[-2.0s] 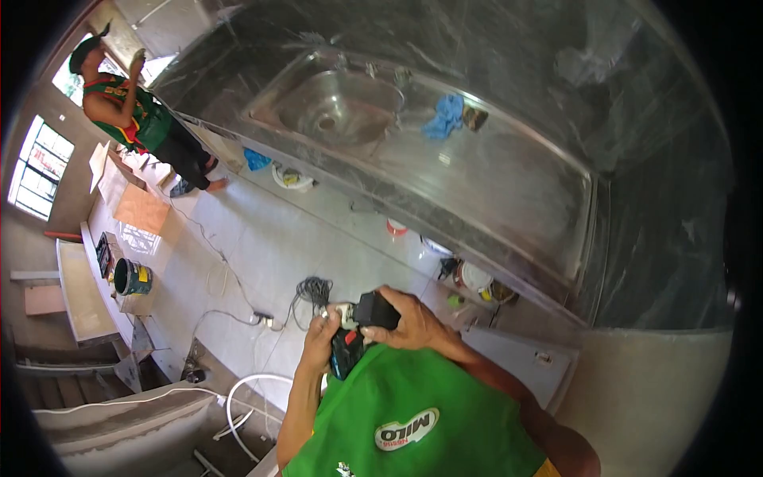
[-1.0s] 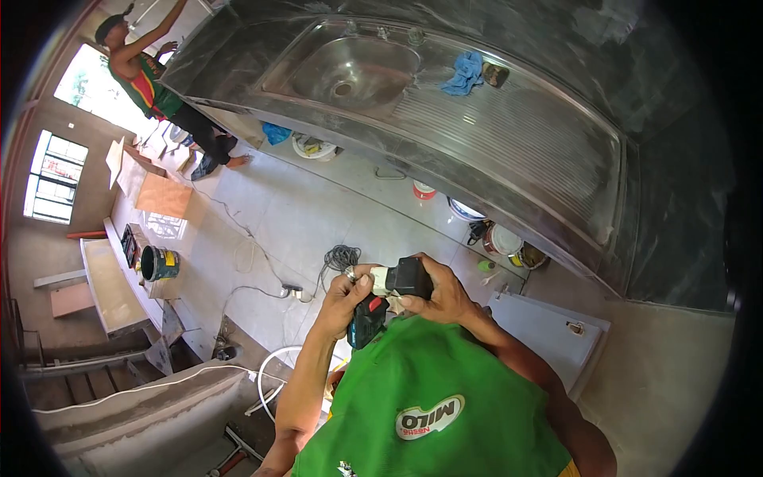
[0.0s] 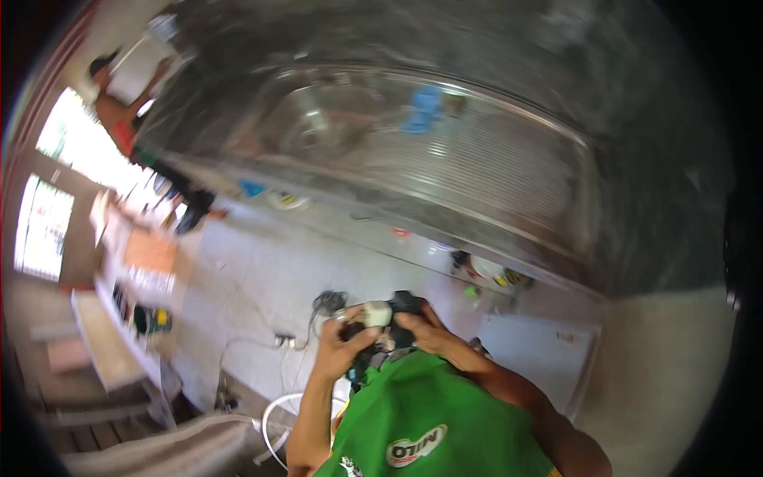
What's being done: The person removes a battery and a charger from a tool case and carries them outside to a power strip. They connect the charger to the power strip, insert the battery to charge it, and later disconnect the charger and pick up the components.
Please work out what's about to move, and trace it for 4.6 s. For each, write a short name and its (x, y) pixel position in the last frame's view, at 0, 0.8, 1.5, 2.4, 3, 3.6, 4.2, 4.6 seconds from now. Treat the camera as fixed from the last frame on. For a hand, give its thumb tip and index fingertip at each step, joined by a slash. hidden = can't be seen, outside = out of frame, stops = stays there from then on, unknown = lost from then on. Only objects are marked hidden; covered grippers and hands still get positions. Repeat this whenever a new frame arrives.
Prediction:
black Makita battery with red button: (361, 361) (369, 395) outside outside outside outside stops
black charger with white plug adapter and cable: (401, 315) (422, 417) outside outside outside outside outside outside
left hand: (378, 331)/(374, 309) (410, 387)/(413, 381) outside outside outside outside outside outside
right hand: (397, 312)/(393, 298) (431, 416)/(437, 401) outside outside outside outside outside outside

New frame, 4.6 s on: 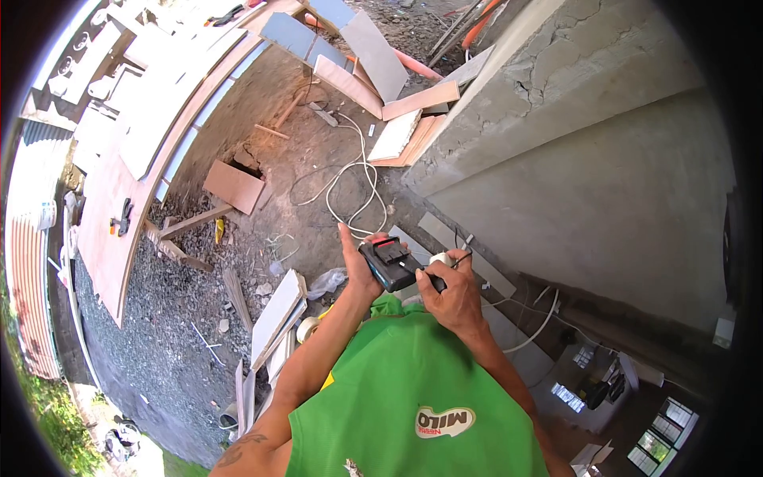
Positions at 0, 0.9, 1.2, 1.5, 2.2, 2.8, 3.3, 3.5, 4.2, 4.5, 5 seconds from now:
black Makita battery with red button: (390, 262) (374, 264) (361, 260) (338, 266) (275, 182) (286, 112) (286, 86) (277, 78) (252, 78) (233, 83) (210, 72)
black charger with white plug adapter and cable: (439, 273) (418, 275) (396, 268) (368, 274) hidden hidden hidden (288, 83) (262, 69) (235, 68) (284, 62)
left hand: (336, 226)/(380, 238) (336, 226)/(363, 234) (327, 227)/(344, 231) (313, 229)/(319, 238) (257, 157)/(258, 160) (298, 95)/(300, 100) (295, 78)/(300, 76) (283, 71)/(287, 65) (254, 66)/(256, 65) (232, 71)/(232, 72) (213, 58)/(202, 69)
right hand: (421, 277)/(429, 274) (396, 283)/(405, 278) (377, 279)/(385, 273) (354, 278)/(364, 272) (284, 180)/(287, 175) (292, 119)/(300, 116) (281, 93)/(293, 95) (269, 85)/(280, 88) (245, 78)/(256, 75) (224, 73)/(237, 63) (296, 46)/(280, 58)

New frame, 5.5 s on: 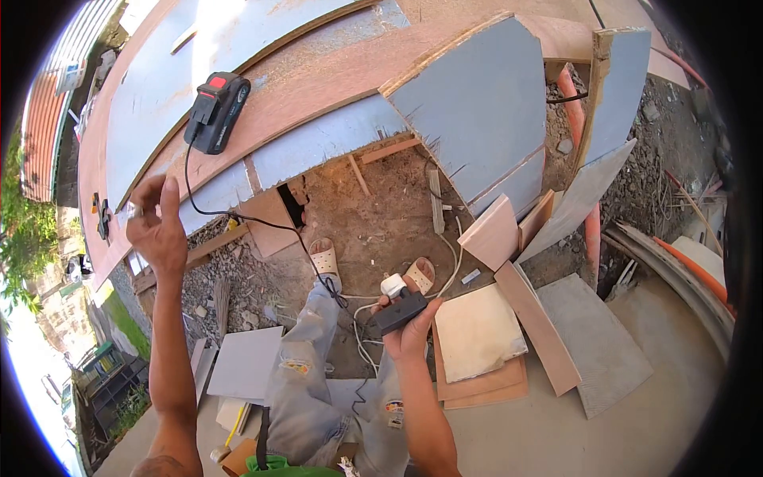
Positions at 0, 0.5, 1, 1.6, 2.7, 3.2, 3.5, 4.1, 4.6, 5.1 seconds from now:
black charger with white plug adapter and cable: (399, 310) (414, 256) (407, 268) (415, 276) (363, 227) (362, 235) (370, 238) (361, 242) (351, 244) (359, 245)
beige power strip with white cord: (436, 200) (436, 200) (427, 209) (381, 249) (362, 270) (361, 271) (363, 269) (362, 273) (351, 267) (368, 267)
left hand: (170, 181)/(168, 178) (436, 229)/(428, 220) (436, 222)/(424, 218) (400, 271)/(393, 254) (373, 288)/(373, 258) (372, 285)/(373, 261) (367, 285)/(373, 260) (367, 294)/(376, 273) (356, 283)/(361, 259) (366, 281)/(367, 255)
right hand: (439, 297)/(405, 279) (422, 247)/(418, 236) (419, 253)/(409, 250) (441, 261)/(394, 255) (361, 231)/(365, 231) (354, 248)/(367, 235) (362, 254)/(377, 226) (356, 236)/(374, 238) (356, 225)/(362, 247) (346, 261)/(359, 226)

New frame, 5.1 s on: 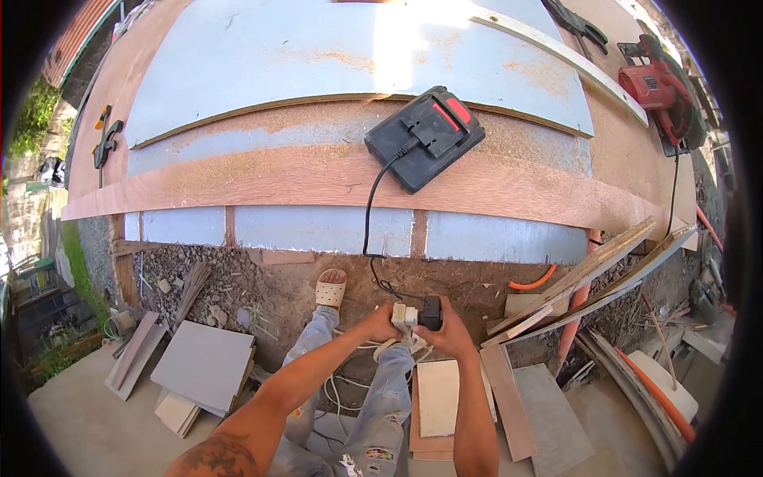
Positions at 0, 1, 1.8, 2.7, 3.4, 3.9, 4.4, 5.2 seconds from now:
black Makita battery with red button: (424, 138) (424, 138) (424, 138) (424, 138) (424, 138) (424, 138) (431, 134) (310, 302)
black charger with white plug adapter and cable: (429, 314) (386, 315) (398, 313) (399, 312) (384, 279) (375, 258) (429, 309) (418, 334)
beige power strip with white cord: (404, 326) (375, 319) (391, 326) (390, 333) (376, 296) (363, 281) (401, 327) (400, 354)
left hand: (400, 339)/(404, 312) (378, 331)/(384, 316) (385, 323)/(396, 310) (379, 331)/(389, 319) (287, 337)/(291, 322) (281, 395)/(282, 373) (443, 172)/(429, 65) (320, 313)/(304, 284)
right hand: (415, 327)/(431, 294) (392, 338)/(400, 310) (409, 341)/(434, 317) (400, 368)/(411, 356) (369, 308)/(381, 310) (365, 312)/(382, 304) (394, 364)/(413, 357) (394, 388)/(407, 382)

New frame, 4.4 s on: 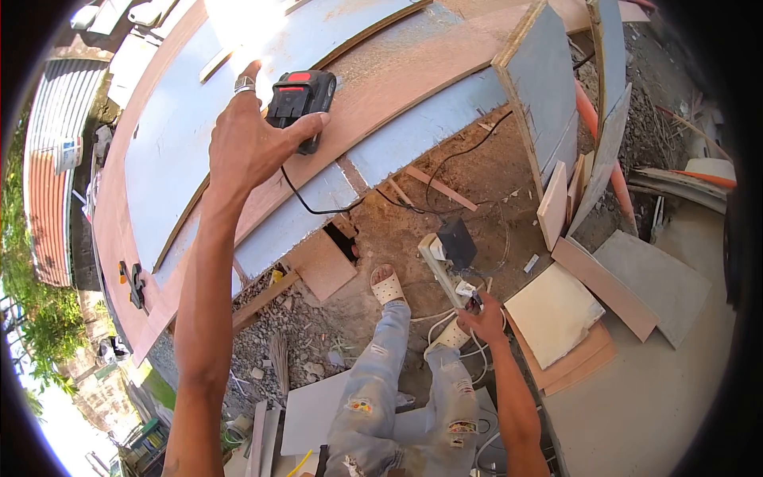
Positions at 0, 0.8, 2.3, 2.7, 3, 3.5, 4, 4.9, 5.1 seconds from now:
black Makita battery with red button: (300, 107) (362, 304) (316, 273) (320, 273) (319, 276) (319, 276) hidden hidden hidden
black charger with white plug adapter and cable: (455, 242) (469, 272) (375, 280) (378, 285) (378, 285) (378, 285) (378, 285) hidden hidden
beige power strip with white cord: (446, 274) (468, 301) (400, 277) (407, 276) (407, 276) (407, 276) (407, 276) hidden hidden
left hand: (316, 121)/(255, 74) (372, 307)/(346, 291) (324, 271)/(305, 266) (333, 281)/(309, 270) (372, 349)/(354, 333) (426, 429)/(420, 404) (346, 325)/(332, 322) unknown
right hand: (461, 311)/(475, 295) (481, 335)/(492, 323) (433, 280)/(431, 271) (436, 285)/(438, 270) (439, 348)/(449, 337) (504, 462)/(502, 462) outside unknown

